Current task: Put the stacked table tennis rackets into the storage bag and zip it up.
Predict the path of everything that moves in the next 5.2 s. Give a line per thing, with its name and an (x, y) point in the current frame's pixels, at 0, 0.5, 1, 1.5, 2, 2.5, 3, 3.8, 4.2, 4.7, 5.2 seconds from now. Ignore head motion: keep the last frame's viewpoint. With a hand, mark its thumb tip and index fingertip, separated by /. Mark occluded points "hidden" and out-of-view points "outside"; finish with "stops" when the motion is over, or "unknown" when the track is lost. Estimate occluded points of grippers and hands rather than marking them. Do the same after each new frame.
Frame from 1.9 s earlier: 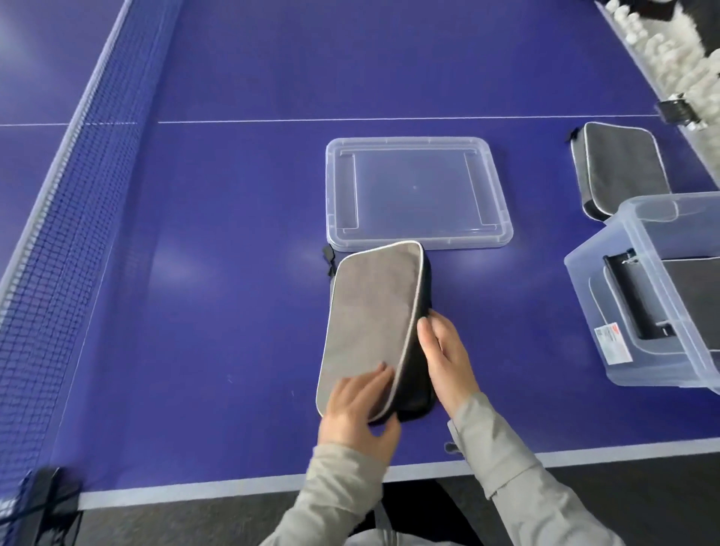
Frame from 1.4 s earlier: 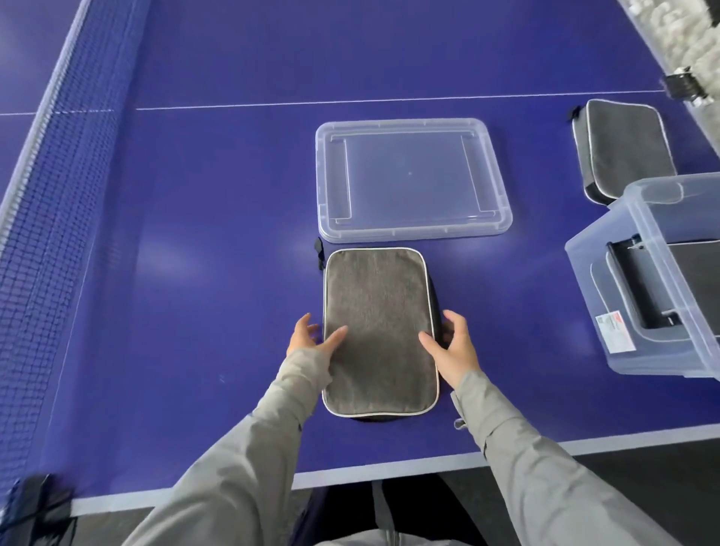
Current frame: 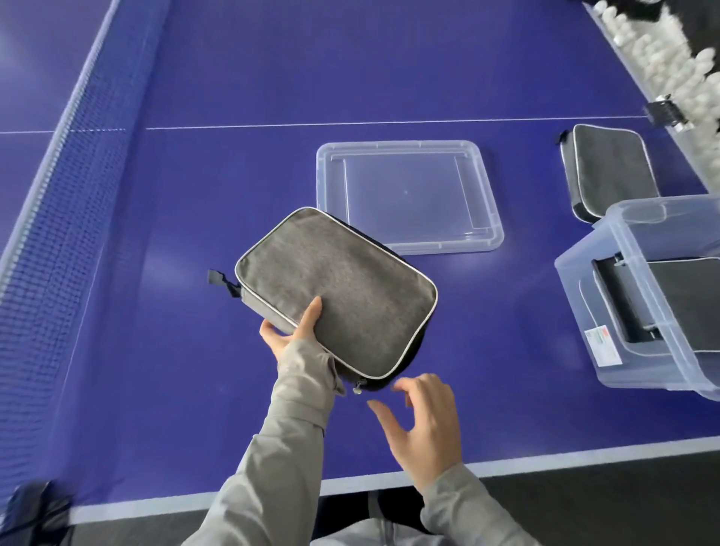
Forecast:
gray zippered racket bag: (335, 295) (314, 295) (322, 302) (345, 316) (342, 357) (326, 368) (282, 294) (383, 336) (495, 390) outside outside
left hand: (317, 297)/(280, 311) (305, 300)/(264, 321) (299, 305)/(262, 319) (321, 319)/(290, 296) (327, 366)/(314, 300) (326, 364)/(321, 302) (263, 307)/(242, 306) (280, 302)/(275, 279) (390, 389)/(372, 317) (607, 452)/(535, 352) (717, 340)/(666, 278)
right hand: (373, 397)/(395, 390) (374, 376)/(376, 380) (430, 349)/(435, 359) (440, 316)/(435, 314) (436, 264)/(434, 260) (372, 273)/(370, 272) (361, 341)/(378, 322) (463, 364)/(468, 338) (588, 400)/(571, 376) outside outside

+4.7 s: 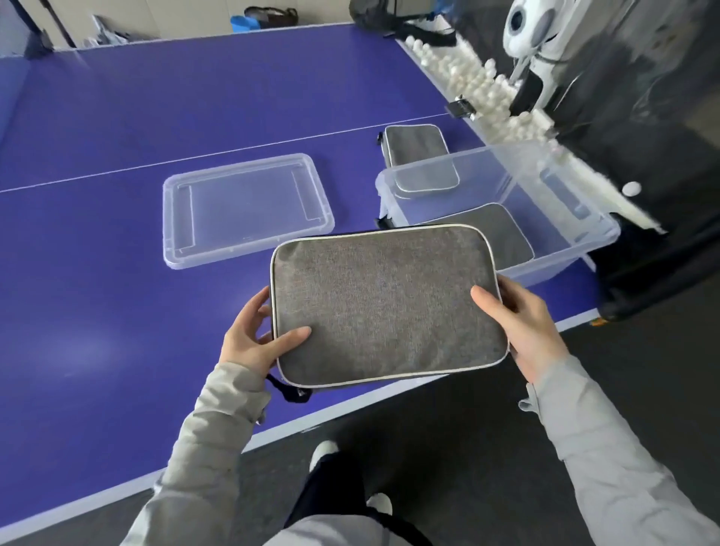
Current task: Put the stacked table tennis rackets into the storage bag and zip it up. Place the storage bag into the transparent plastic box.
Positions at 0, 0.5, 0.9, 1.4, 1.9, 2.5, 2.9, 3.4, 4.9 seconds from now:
gray zippered racket bag: (388, 305) (472, 212) (510, 182) (488, 214) (481, 229) (482, 229) (500, 214) (505, 214) hidden
left hand: (308, 336)/(278, 285) (404, 244)/(369, 209) (450, 223)/(419, 184) (447, 244)/(414, 225) (449, 257)/(412, 246) (452, 256)/(408, 245) (459, 224)/(425, 200) (365, 255)/(319, 243) outside
right hand: (475, 289)/(470, 275) (540, 200)/(538, 188) (567, 166)/(559, 164) (522, 224)/(522, 201) (514, 237)/(511, 211) (515, 235)/(514, 211) (518, 208)/(521, 179) (429, 207)/(416, 174) outside

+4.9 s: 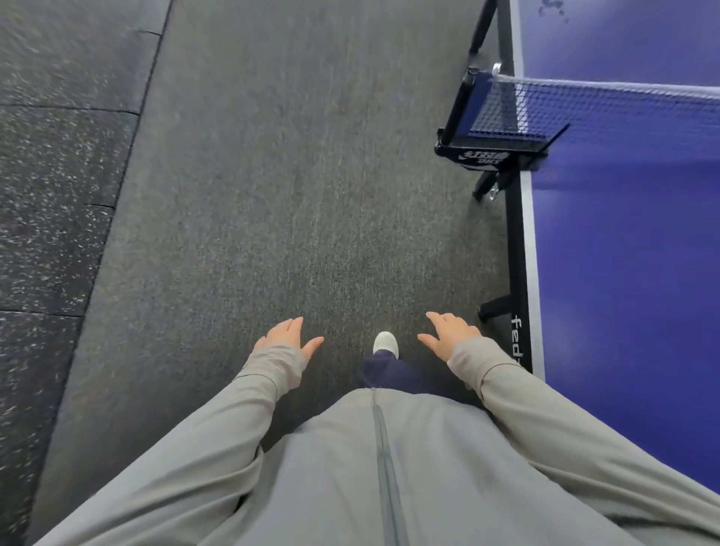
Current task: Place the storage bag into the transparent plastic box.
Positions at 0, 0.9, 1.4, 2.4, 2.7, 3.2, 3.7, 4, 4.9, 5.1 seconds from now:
left hand: (318, 336)/(296, 315) (247, 118)/(235, 118) (293, 15)/(283, 21) outside outside outside outside outside outside outside
right hand: (418, 335)/(428, 314) (317, 112)/(328, 106) (374, 31)/(388, 37) outside outside outside outside outside outside outside

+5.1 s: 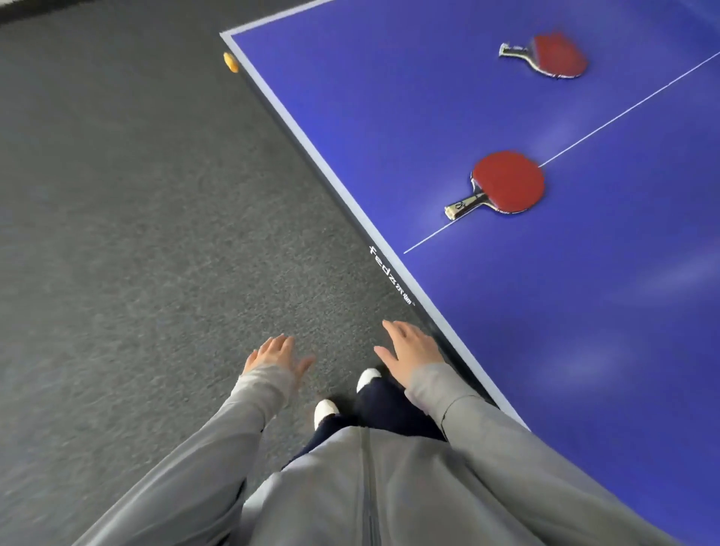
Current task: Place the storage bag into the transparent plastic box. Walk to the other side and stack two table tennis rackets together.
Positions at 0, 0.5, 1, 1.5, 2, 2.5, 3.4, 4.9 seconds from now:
red table tennis racket with black handle: (501, 187) (501, 187) (500, 186) (522, 155) (540, 132) (533, 158) (477, 164) (454, 157)
red table tennis racket with gray throat: (551, 55) (551, 55) (551, 55) (551, 55) (548, 54) (517, 61) (440, 151) (441, 150)
left hand: (311, 352)/(291, 330) (317, 226)/(304, 198) (363, 155)/(358, 135) (446, 72)/(447, 63) (517, 65)/(511, 51) (484, 87)/(482, 78) (411, 194)/(417, 189) (432, 182)/(421, 180)
right hand: (378, 343)/(386, 318) (445, 209)/(461, 220) (454, 200)/(469, 218) (474, 167)/(472, 170) (489, 144)/(487, 150) (477, 177)/(477, 176) (439, 185)/(437, 190) (430, 200)/(446, 201)

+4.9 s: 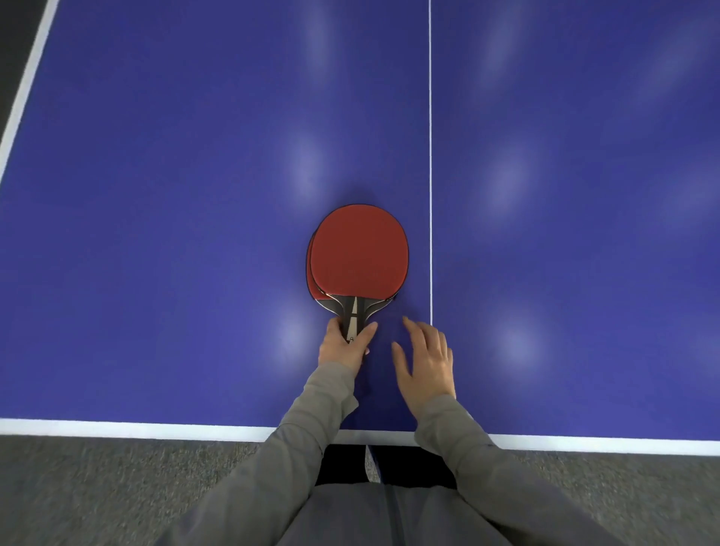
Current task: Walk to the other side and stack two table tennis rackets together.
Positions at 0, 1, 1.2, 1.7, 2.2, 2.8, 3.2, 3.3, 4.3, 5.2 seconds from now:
red table tennis racket with black handle: (359, 265) (555, 364) (664, 448) outside outside outside outside outside outside outside
red table tennis racket with gray throat: (343, 277) (546, 367) (662, 453) outside outside outside outside outside outside outside
left hand: (375, 322)/(356, 322) (509, 434)/(498, 414) (613, 519)/(598, 494) outside outside outside outside outside outside outside
right hand: (395, 344)/(405, 321) (511, 521)/(538, 484) outside outside outside outside outside outside outside outside

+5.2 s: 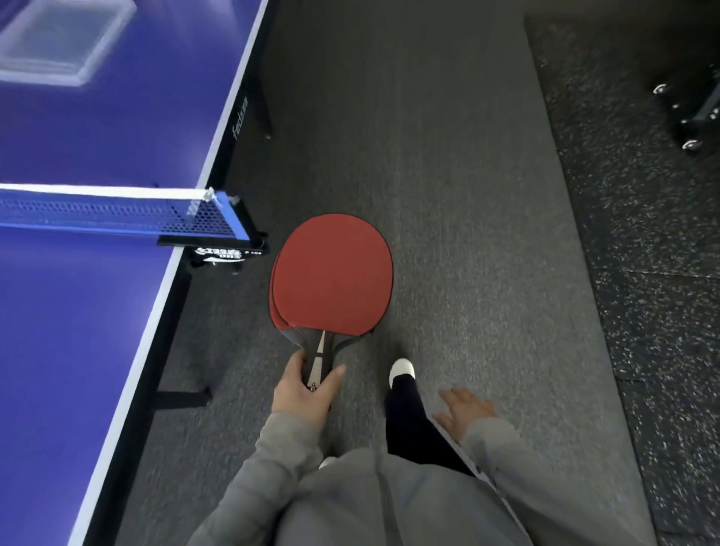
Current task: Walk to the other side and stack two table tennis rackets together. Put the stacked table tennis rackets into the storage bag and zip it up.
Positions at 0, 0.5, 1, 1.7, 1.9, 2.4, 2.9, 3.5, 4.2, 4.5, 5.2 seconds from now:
red table tennis racket with black handle: (331, 287) (317, 162) (227, 74) (129, 100) (112, 127) (65, 168) (78, 188) (81, 191) (84, 192) (84, 192) hidden
red table tennis racket with gray throat: (318, 295) (309, 173) (224, 85) (135, 113) (119, 140) (71, 180) (85, 198) (86, 202) (89, 203) (89, 203) hidden
left hand: (341, 365)/(315, 358) (353, 210)/(330, 230) (270, 117)/(264, 124) (188, 105)/(196, 124) (175, 132)/(181, 144) (129, 175)/(131, 180) (139, 190)/(142, 203) (143, 193)/(136, 216) (126, 129)/(115, 193) (156, 96)/(117, 130) outside
right hand: (434, 410)/(439, 390) (434, 257)/(432, 245) (378, 163)/(378, 158) (257, 99)/(238, 92) (230, 103)/(209, 97) (182, 120)/(157, 110) (188, 129)/(159, 118) (188, 129)/(158, 118) (190, 119)/(163, 106) (210, 90)/(188, 74) outside

